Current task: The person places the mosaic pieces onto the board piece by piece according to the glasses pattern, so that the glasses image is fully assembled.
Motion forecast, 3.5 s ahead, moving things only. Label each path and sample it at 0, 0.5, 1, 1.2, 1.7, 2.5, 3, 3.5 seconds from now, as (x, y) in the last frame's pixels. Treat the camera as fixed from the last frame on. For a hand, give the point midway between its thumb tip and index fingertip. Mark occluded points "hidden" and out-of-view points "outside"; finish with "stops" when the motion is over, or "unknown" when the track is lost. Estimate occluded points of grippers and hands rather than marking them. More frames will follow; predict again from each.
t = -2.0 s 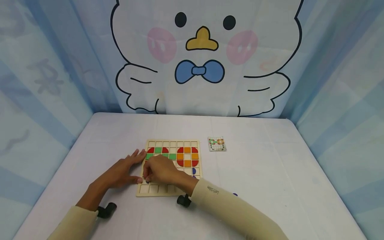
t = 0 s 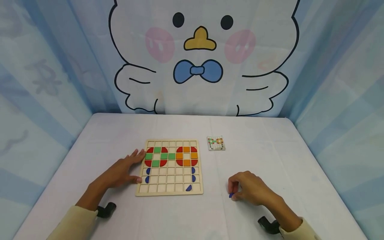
blue semicircle mosaic piece: (231, 195) (215, 190) (188, 189) (182, 187) (166, 184) (151, 188) stops
right hand: (232, 197) (215, 191) (190, 188) (185, 187) (165, 185) (151, 185) (151, 187) unknown

